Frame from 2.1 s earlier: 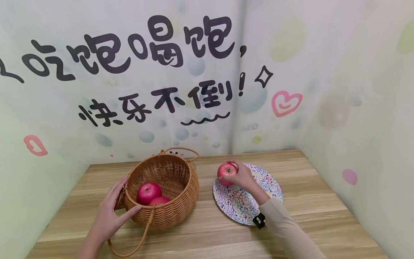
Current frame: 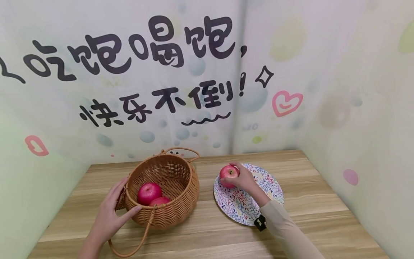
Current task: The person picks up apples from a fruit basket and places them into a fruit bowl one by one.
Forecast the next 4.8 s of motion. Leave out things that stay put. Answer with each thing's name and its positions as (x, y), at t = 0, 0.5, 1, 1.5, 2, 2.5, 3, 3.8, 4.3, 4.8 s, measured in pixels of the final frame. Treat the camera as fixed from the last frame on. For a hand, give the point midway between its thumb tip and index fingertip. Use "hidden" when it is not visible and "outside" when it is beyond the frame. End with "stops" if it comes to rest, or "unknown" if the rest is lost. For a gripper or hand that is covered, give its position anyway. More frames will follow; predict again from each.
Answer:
right hand: (225, 171) (226, 170) (226, 168) (225, 166) (224, 163) (223, 162) (222, 161) (216, 158) (213, 157) (210, 157)

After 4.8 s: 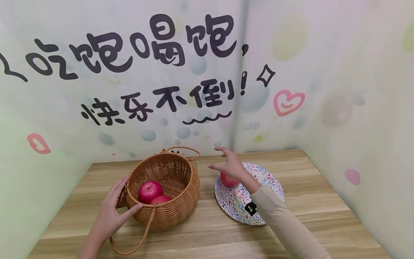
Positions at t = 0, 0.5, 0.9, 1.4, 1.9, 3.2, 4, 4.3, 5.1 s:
right hand: (211, 157) (208, 156) (206, 156) (203, 155) (201, 154) (188, 154) (181, 156) (178, 157) (174, 159)

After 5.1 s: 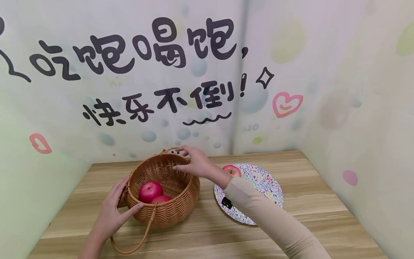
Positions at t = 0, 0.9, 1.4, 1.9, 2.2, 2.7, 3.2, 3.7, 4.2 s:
right hand: (174, 159) (168, 161) (164, 165) (161, 167) (160, 166) (158, 167) (153, 169) (152, 172) (148, 178)

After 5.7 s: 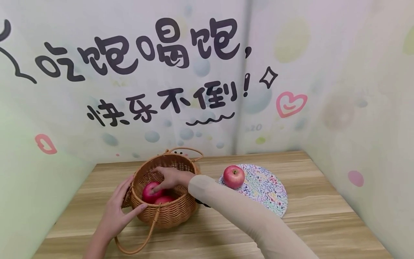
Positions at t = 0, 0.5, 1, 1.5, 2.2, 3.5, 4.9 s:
right hand: (151, 181) (150, 184) (148, 185) (148, 186) (148, 190) (148, 191) (148, 185)

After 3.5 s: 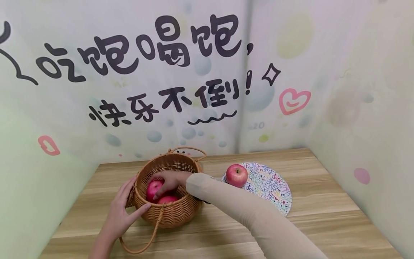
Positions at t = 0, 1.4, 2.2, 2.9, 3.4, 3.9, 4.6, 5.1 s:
red apple: (157, 191) (157, 187) (160, 184) (160, 183) (161, 182) (162, 180) (163, 179) (163, 177)
right hand: (151, 191) (151, 185) (154, 182) (155, 180) (155, 179) (155, 177) (156, 175) (157, 174)

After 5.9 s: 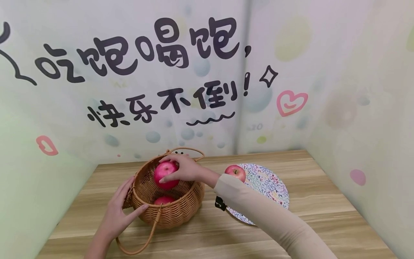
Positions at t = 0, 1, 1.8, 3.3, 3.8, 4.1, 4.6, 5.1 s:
red apple: (166, 175) (173, 171) (183, 169) (194, 167) (199, 166) (202, 166) (207, 166) (212, 167)
right hand: (160, 171) (166, 167) (176, 165) (188, 162) (193, 161) (196, 160) (202, 161) (207, 162)

